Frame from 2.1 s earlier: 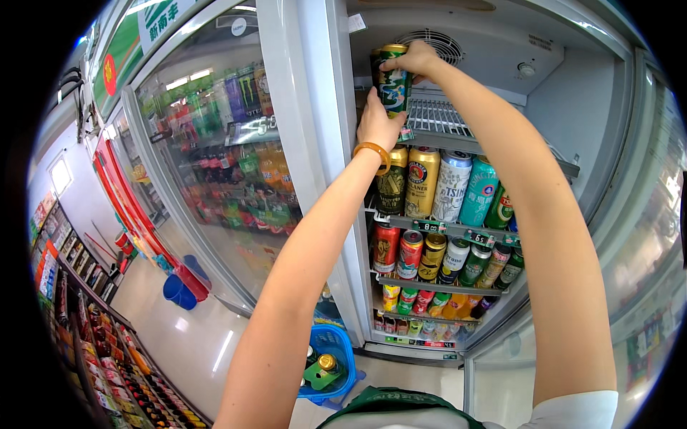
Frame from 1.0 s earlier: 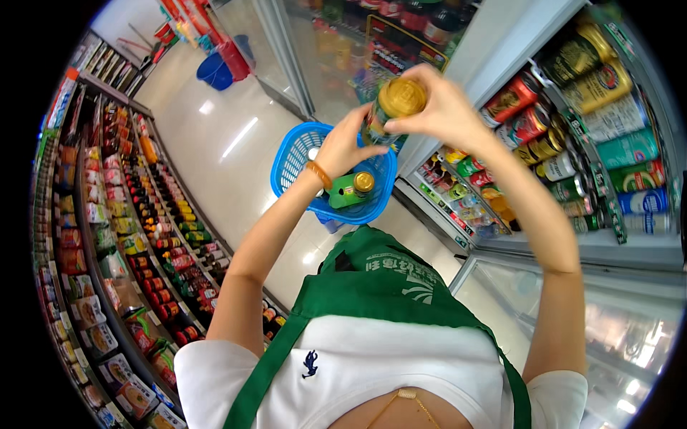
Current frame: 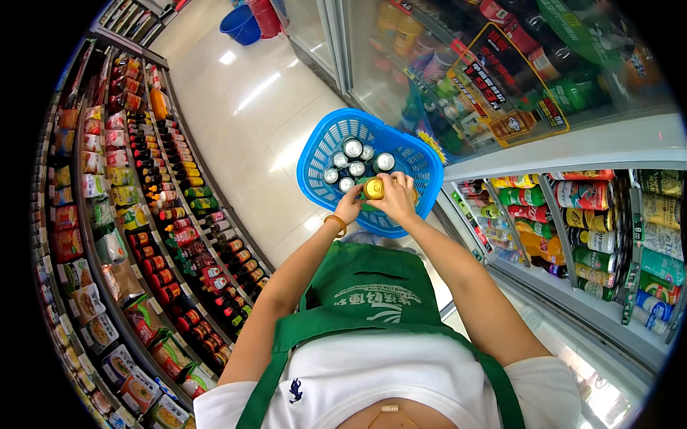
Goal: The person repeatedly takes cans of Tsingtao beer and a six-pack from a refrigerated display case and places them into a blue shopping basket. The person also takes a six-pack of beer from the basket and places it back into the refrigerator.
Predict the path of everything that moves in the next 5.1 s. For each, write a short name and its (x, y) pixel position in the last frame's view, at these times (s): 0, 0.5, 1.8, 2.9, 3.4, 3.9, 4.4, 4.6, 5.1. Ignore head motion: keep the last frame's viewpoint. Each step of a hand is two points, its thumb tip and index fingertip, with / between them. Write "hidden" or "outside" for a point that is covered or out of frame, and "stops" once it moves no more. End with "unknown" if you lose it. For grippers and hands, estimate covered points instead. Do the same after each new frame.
green Tsingtao beer can with gold top: hidden hidden hidden hidden (374, 161) (340, 178) (335, 198) (338, 198) (354, 202)
left hand: (359, 203)/(363, 184) (374, 193)/(377, 176) unknown
right hand: (370, 203)/(379, 176) (391, 210)/(391, 173) unknown

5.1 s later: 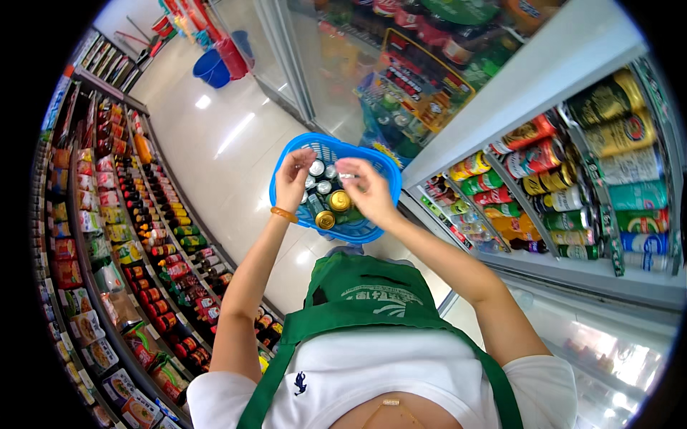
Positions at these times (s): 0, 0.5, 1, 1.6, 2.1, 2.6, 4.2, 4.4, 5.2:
left hand: (306, 168)/(310, 153) (585, 140)/(615, 132) unknown
right hand: (345, 182)/(342, 163) (629, 160)/(638, 144) unknown

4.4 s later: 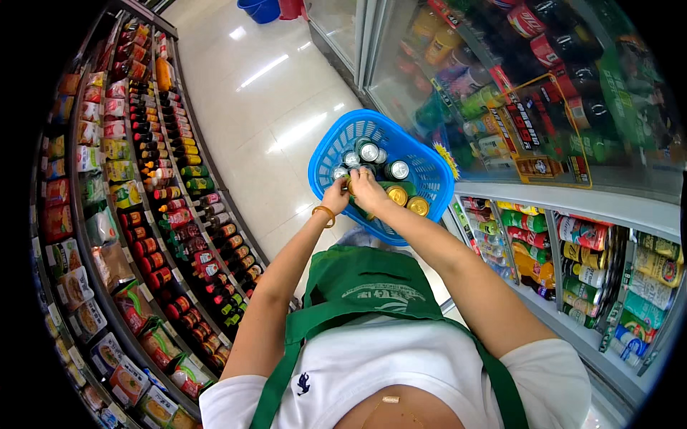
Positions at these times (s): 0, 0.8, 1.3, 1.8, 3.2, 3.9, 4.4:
green Tsingtao beer can with gold top: (396, 195) (388, 199) (393, 198) (383, 205) hidden hidden hidden
left hand: (347, 191)/(347, 179) (376, 202)/(385, 188) (385, 215)/(390, 186) (371, 212)/(382, 193) unknown
right hand: (359, 194)/(355, 173) (392, 212)/(401, 193) (398, 218)/(403, 194) (391, 216)/(395, 195) unknown

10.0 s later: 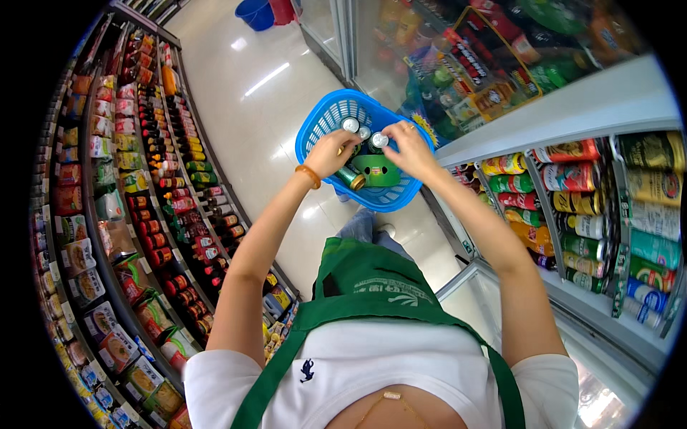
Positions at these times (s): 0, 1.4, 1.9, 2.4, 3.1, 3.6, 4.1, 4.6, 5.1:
green Tsingtao beer can with gold top: (349, 176) (349, 176) (349, 176) (349, 176) (349, 176) (349, 176) (345, 165) (348, 150) (482, 127)
left hand: (352, 146)/(359, 134) (582, 181)/(575, 101) unknown
right hand: (386, 148)/(387, 133) (612, 159)/(637, 125) unknown

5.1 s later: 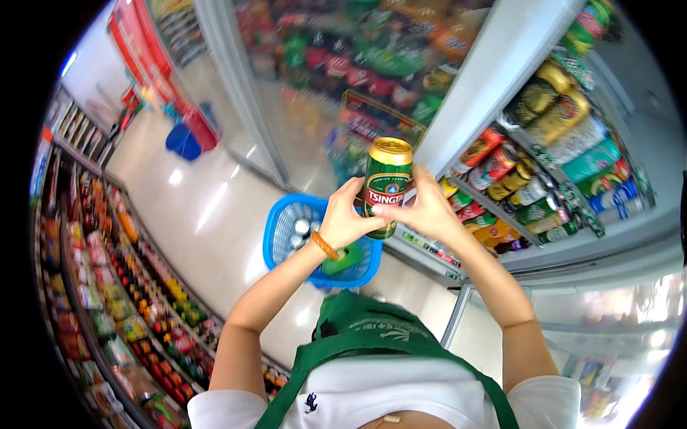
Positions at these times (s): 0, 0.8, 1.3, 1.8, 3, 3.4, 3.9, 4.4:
green Tsingtao beer can with gold top: (388, 187) (646, 78) (603, 45) (608, 47) hidden hidden hidden hidden
green Tsingtao six-pack: (342, 258) (342, 258) (342, 258) (342, 258) (339, 254) (342, 257) (339, 256) (359, 247)
left hand: (389, 220)/(376, 185) (635, 129)/(618, 73) (617, 126)/(614, 100) (614, 130)/(622, 111) (317, 257)/(311, 255) (327, 261)/(324, 264) (326, 266)/(318, 268) (339, 258)/(331, 258)
right hand: (379, 207)/(400, 173) (630, 69)/(635, 80) (591, 41)/(602, 54) (613, 68)/(617, 67) (350, 245)/(355, 240) (354, 252)/(357, 249) (351, 250)/(360, 247) (378, 252)/(392, 241)

